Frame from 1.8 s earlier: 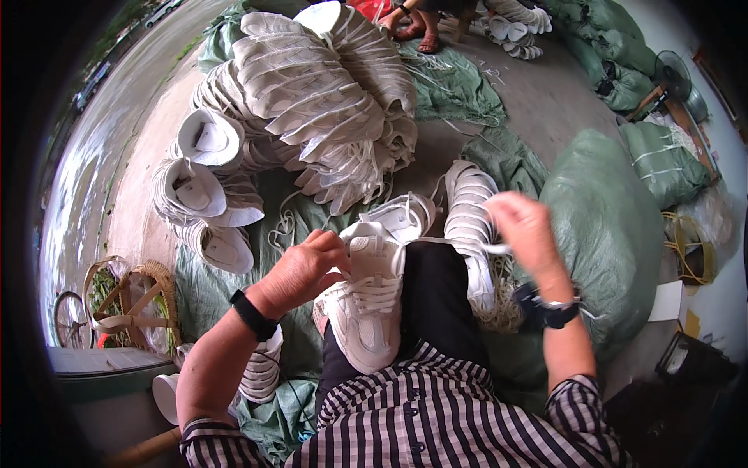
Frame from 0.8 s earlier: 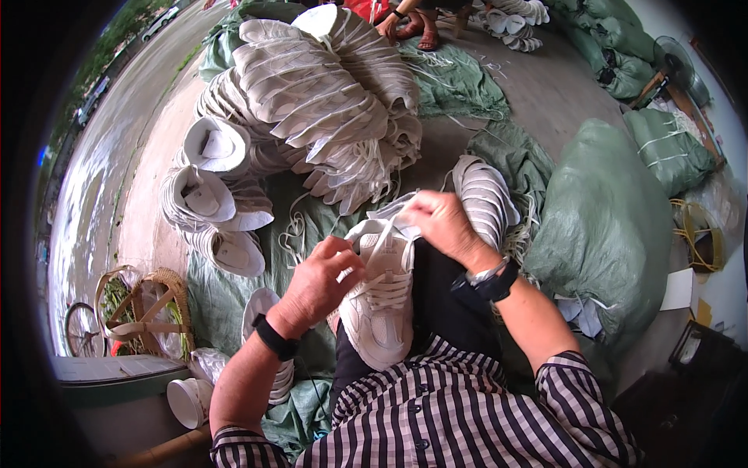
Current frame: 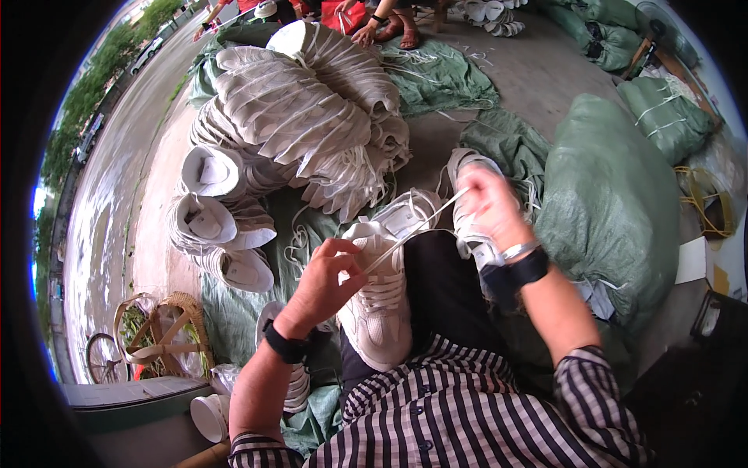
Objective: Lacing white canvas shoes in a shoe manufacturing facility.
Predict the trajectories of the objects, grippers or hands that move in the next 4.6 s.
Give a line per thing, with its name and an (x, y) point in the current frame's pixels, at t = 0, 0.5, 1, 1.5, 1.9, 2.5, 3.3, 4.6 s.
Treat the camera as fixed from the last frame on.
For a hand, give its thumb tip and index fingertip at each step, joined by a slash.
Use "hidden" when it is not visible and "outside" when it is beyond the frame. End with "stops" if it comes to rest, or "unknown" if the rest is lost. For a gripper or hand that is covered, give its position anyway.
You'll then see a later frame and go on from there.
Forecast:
white shoelace: (403, 240) (488, 193) (552, 225) (410, 271) (356, 289) (373, 288) (375, 288) (373, 294)
left hand: (359, 282)/(355, 278) (369, 284)/(365, 276) (423, 269)/(436, 255) (216, 244)/(229, 250) (188, 297)/(193, 307) (340, 279)/(345, 289) (345, 273)/(343, 282) (347, 245)/(353, 255)
right hand: (465, 176)/(471, 176) (611, 80)/(608, 85) unknown

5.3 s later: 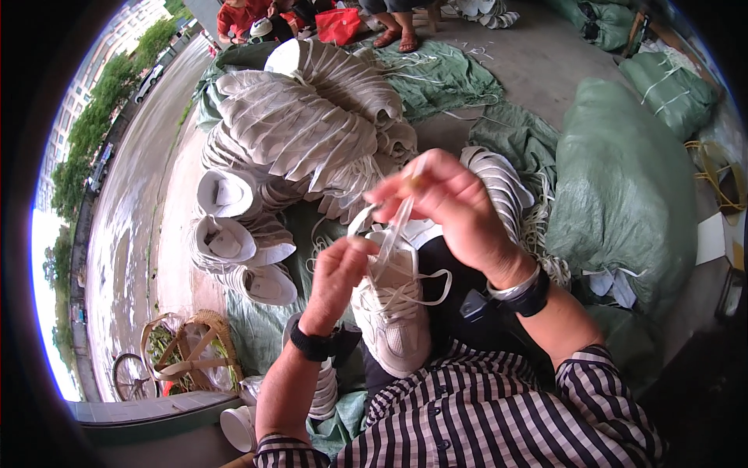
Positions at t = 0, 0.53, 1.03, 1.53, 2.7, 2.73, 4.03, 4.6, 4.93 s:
white shoelace: (394, 275) (394, 284) (394, 287) (388, 288) (392, 294) (391, 292) (384, 289) (392, 288) (402, 278)
left hand: (362, 243)/(375, 253) (309, 265)/(325, 266) (266, 270)/(290, 274) (343, 286)/(353, 286) (348, 291)/(354, 288) (351, 289)/(357, 287) (371, 276)/(373, 286) (365, 269)/(368, 292) (369, 271)/(377, 283)
right hand: (414, 180)/(402, 183) (445, 221)/(447, 223) (424, 263)/(430, 262) (421, 269)/(430, 267) (420, 268)/(414, 266) (422, 267)/(417, 265) (387, 273)/(375, 268) (401, 252)/(403, 250) (439, 231)/(443, 228)

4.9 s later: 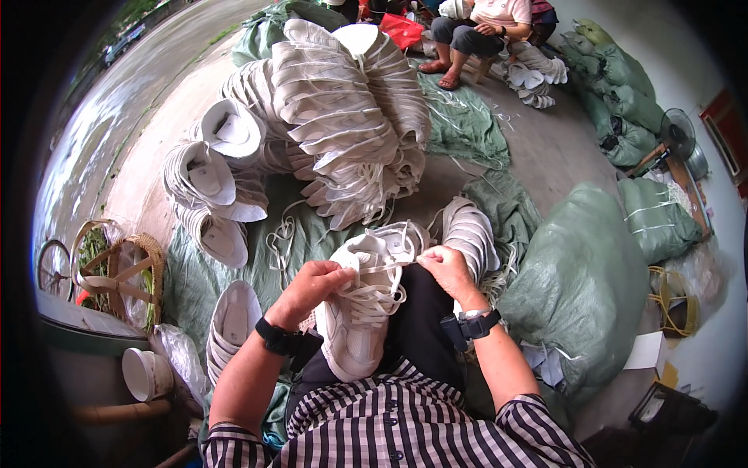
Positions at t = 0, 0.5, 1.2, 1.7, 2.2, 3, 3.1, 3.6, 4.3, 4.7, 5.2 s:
white canvas shoe upper: (356, 310) (326, 315) (324, 314) (259, 365) (233, 304) (239, 300) (246, 297) (238, 292) stops
white shoelace: (374, 289) (328, 300) (312, 298) hidden hidden hidden hidden hidden hidden hidden hidden
white canvas shoe upper: (401, 240) (401, 240) (401, 240) (401, 240) (401, 240) (401, 240) (401, 240) (401, 240) (397, 228) (356, 263) (300, 330)
left hand: (349, 270)/(349, 285) (311, 257)/(315, 256) (296, 257)/(306, 262) (234, 335)/(267, 328) (253, 332)/(250, 329) (262, 342)/(256, 324) (265, 341)/(259, 324) (270, 355)/(265, 331) (295, 312)/(281, 293) (349, 324)/(331, 284) (271, 340)/(271, 312)
right hand: (418, 260)/(421, 259) (376, 292)/(366, 264) (364, 248)/(356, 242) (333, 394)/(278, 286) (416, 299)/(415, 270) (448, 312)/(453, 278) (450, 313)/(455, 279) (420, 268)/(436, 242) (430, 235)/(435, 224) (424, 266)/(438, 237) (385, 275)/(365, 267)

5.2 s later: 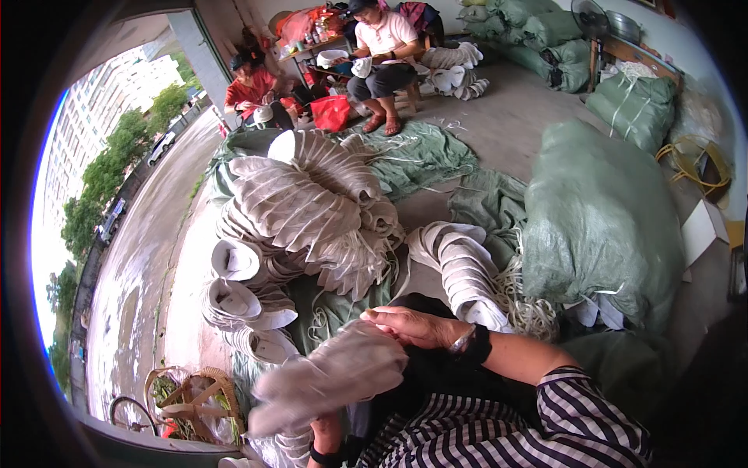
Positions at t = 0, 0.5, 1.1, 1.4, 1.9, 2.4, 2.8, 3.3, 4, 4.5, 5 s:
white canvas shoe upper: (330, 377) (354, 361) (368, 359) (369, 363) (363, 368) (376, 361) (377, 357) (374, 362) (372, 346) (375, 347) (375, 353)
bunch of white shoelaces: hidden hidden hidden hidden hidden hidden hidden hidden (535, 322) (541, 307) (556, 261)
left hand: (313, 393)/(310, 374) (325, 357)/(295, 342) (356, 404)/(348, 385) (356, 404)/(347, 391) (374, 366)/(337, 327) (371, 357)/(350, 318) (383, 358)/(348, 317) (359, 346)/(339, 315) (366, 347)/(333, 314) (374, 351)/(336, 317) (376, 355)/(341, 317)
right hand: (372, 309)/(367, 311) (362, 291)/(348, 299) (361, 309)/(364, 303) (351, 309)/(371, 304) (370, 332)/(366, 310) (392, 333)/(387, 308) (396, 342)/(375, 330) (358, 342)/(353, 330) (535, 334)/(542, 327) (552, 316)/(554, 315) (596, 206)/(581, 214)

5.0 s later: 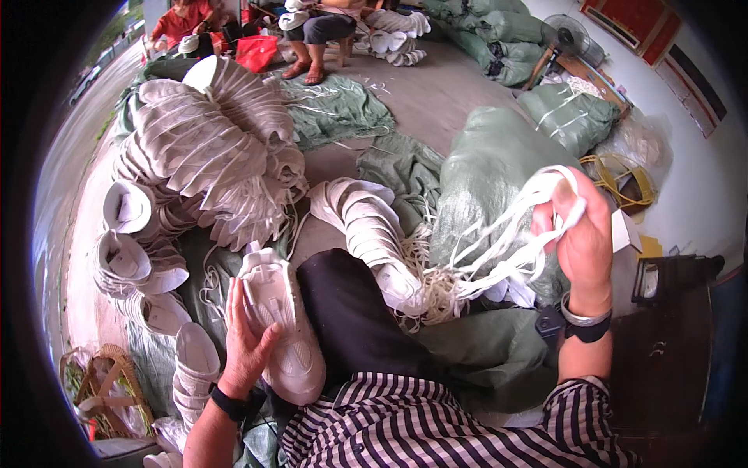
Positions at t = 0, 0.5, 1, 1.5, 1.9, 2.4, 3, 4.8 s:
bunch of white shoelaces: (520, 228) (304, 376) (319, 386) (341, 369) (331, 380) stops
white shoelace: hidden hidden hidden hidden (302, 315) (280, 304) (300, 329) (265, 344)
left hand: (281, 328)/(238, 281) (269, 407)/(283, 397) (261, 393)/(245, 357) (329, 380)/(326, 379) (304, 363)/(298, 355) (278, 341)/(266, 340) (285, 333)/(268, 335) (175, 351)/(186, 348)
right hand: (567, 182)/(549, 186) (330, 365)/(322, 370) (358, 349)/(342, 339) (346, 370)/(315, 344) (313, 306)/(316, 315) (287, 300)/(284, 302) (307, 322)/(310, 319) (372, 339)/(376, 338)

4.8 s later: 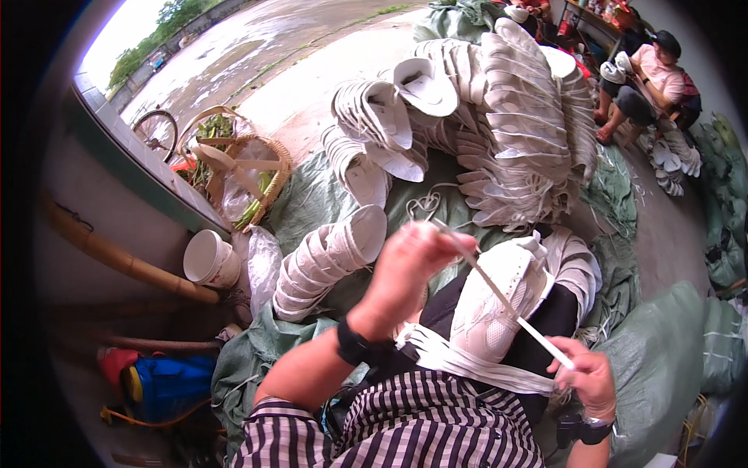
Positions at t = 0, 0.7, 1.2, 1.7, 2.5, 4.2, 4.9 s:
white canvas shoe upper: (500, 298) (500, 298) (500, 298) (500, 298) (507, 292) (505, 283) (503, 281)
white shoelace: (512, 310) (507, 321) (484, 314) (490, 315) (505, 332) (515, 333) (504, 343)
left hand: (435, 232)/(444, 241) (329, 163)/(330, 156) (280, 178)/(283, 173) (292, 187)/(299, 183) (508, 318)/(500, 317) (510, 330)/(503, 322) (497, 327)/(495, 316)
right hand: (560, 378)/(558, 380) (675, 453)/(677, 446) outside (630, 392)/(627, 394) (524, 330)/(524, 324) (513, 329)/(523, 319) (512, 328)/(517, 323)

